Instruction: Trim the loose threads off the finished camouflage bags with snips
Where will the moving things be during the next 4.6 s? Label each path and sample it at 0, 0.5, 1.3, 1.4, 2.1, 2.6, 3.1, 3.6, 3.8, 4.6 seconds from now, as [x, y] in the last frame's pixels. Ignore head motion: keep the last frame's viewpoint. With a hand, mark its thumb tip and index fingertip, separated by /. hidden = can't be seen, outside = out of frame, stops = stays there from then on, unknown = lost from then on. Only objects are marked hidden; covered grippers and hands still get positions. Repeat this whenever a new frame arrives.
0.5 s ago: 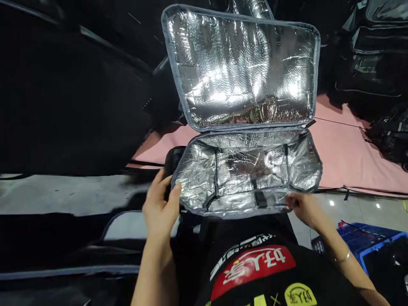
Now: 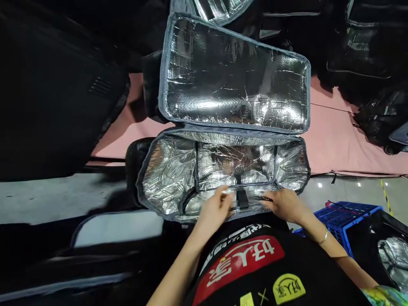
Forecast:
camouflage bag with silver foil lining: [228, 146] [228, 149] [228, 150] [230, 150] [258, 157] [255, 156] [254, 155] [237, 150] [234, 147] [231, 148]
red-handled thread snips: [268, 199] [256, 184] [250, 187] [250, 188] [247, 196] [248, 197] [250, 197] [250, 194] [250, 181] [247, 182]
left hand: [231, 194]/[228, 188] [241, 194]/[237, 188] [241, 196]/[238, 189] [242, 196]/[239, 189] [235, 209]/[237, 197] [238, 206]/[241, 197] [239, 209]/[244, 200] [231, 185]/[234, 192] [233, 185]/[233, 191] [236, 186]/[237, 192]
right hand: [261, 200]/[265, 199] [254, 187]/[253, 185] [250, 190]/[249, 188] [250, 188]/[249, 188] [242, 200]/[242, 194] [241, 203]/[242, 198] [240, 204]/[242, 200] [242, 200]/[243, 196] [250, 184]/[247, 178] [248, 184]/[245, 178]

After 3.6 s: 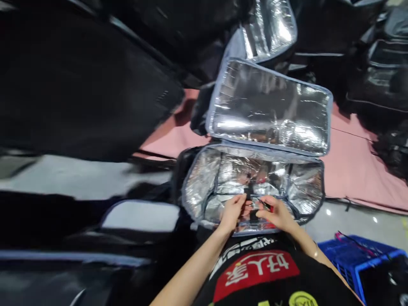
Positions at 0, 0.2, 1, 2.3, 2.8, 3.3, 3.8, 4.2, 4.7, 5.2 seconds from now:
camouflage bag with silver foil lining: [258, 162] [256, 158] [254, 159] [249, 157] [250, 158] [258, 158] [257, 158] [261, 156] [258, 161] [253, 164]
red-handled thread snips: [266, 205] [266, 192] [263, 192] [264, 197] [281, 205] [270, 209] [273, 208] [293, 165] [291, 172] [291, 178]
left hand: [249, 193]/[249, 200] [251, 193]/[249, 200] [254, 195]/[252, 201] [260, 202]/[258, 199] [258, 203]/[258, 201] [194, 215]/[197, 219] [199, 215]/[194, 227] [236, 187]/[234, 198] [276, 158]/[272, 164] [273, 161]/[270, 164]
right hand: [258, 210]/[258, 206] [266, 195]/[263, 189] [263, 195]/[261, 189] [260, 199]/[260, 195] [274, 205]/[272, 202] [267, 210]/[265, 207] [266, 207]/[266, 210] [290, 154]/[281, 163] [286, 163]/[278, 167] [287, 176]/[287, 172]

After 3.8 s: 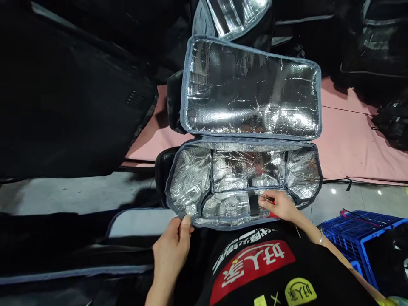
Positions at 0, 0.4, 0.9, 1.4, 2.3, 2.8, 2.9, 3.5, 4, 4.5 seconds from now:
camouflage bag with silver foil lining: [245, 151] [244, 149] [242, 155] [237, 159] [236, 158] [237, 159] [236, 159] [238, 160] [240, 156] [241, 153]
red-handled thread snips: [268, 200] [281, 155] [281, 162] [281, 168] [287, 168] [282, 170] [279, 168] [277, 168] [288, 162] [290, 154]
left hand: [189, 219]/[187, 232] [220, 186]/[222, 197] [260, 149]/[259, 156] [258, 153]/[257, 156] [259, 155]/[258, 158] [259, 154]/[257, 158] [258, 155]/[257, 158] [258, 154]/[257, 159] [257, 154]/[258, 157] [260, 144]/[259, 144]
right hand: [261, 200]/[262, 203] [276, 143]/[269, 153] [274, 153]/[267, 158] [276, 167]/[277, 163] [283, 167]/[284, 163] [276, 168]/[276, 164] [273, 168]/[273, 164] [272, 167]/[270, 163] [284, 160]/[282, 156] [284, 152]/[283, 151]

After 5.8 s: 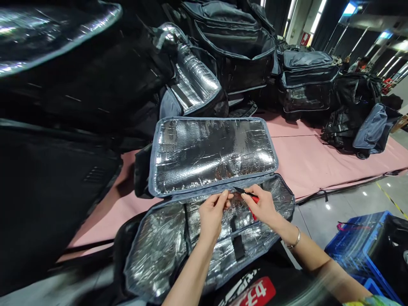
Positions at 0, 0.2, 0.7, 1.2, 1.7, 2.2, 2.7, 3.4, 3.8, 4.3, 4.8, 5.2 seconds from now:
red-handled thread snips: [249, 196] [248, 195] [228, 188] [236, 181] [238, 183] [236, 183] [235, 183] [231, 185] [227, 186] [221, 187] [223, 187] [225, 188]
left hand: [229, 191]/[230, 194] [226, 191]/[228, 194] [222, 193]/[223, 194] [224, 193]/[225, 194] [223, 192]/[225, 194] [224, 192]/[225, 194] [224, 192]/[225, 195] [216, 193]/[216, 195] stops
right hand: [244, 195]/[243, 193] [243, 194]/[243, 194] [229, 188]/[223, 184] [233, 181]/[229, 185] [238, 185]/[237, 185] [235, 185]/[237, 185] [236, 184]/[237, 185] [231, 186]/[232, 186] [228, 186]/[230, 188] [221, 190]/[223, 189] stops

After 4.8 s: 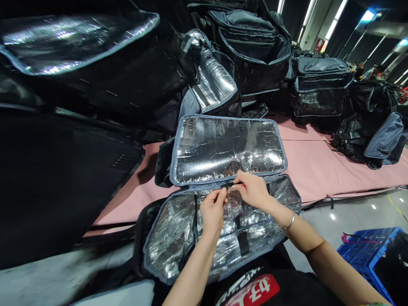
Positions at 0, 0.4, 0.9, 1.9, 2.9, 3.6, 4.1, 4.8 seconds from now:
red-handled thread snips: [234, 183] [236, 184] [234, 185] [262, 176] [262, 174] [254, 179] [251, 176] [247, 177]
left hand: [227, 189]/[228, 192] [227, 189]/[228, 192] [226, 189]/[228, 192] [236, 183]/[239, 181] [236, 175]/[236, 180] stops
right hand: [235, 184]/[235, 185] [234, 187]/[235, 186] [234, 187]/[234, 186] [265, 177]/[259, 173] [259, 173]/[257, 173] [253, 182]/[251, 179] [247, 180]/[247, 175] [242, 181]/[243, 178]

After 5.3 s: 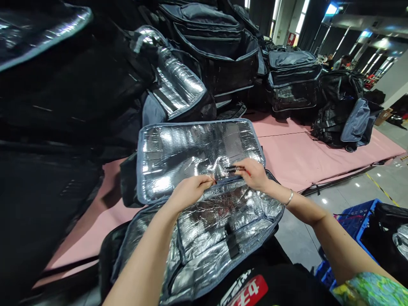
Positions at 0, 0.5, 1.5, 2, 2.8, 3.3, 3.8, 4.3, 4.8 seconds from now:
camouflage bag with silver foil lining: [201, 196] [205, 194] [208, 193] [201, 199] [209, 201] [220, 196] [221, 202] stops
red-handled thread snips: [239, 168] [277, 172] [281, 173] [293, 205] [295, 209] [271, 182] [218, 184] [216, 185] [211, 182]
right hand: [238, 170]/[235, 166] [269, 173]/[269, 170] [270, 175]/[270, 173] [282, 210]/[284, 190] [286, 215]/[280, 201] [264, 182]/[261, 182] [227, 184]/[216, 186] [213, 185]/[214, 186] [202, 188]/[208, 191]

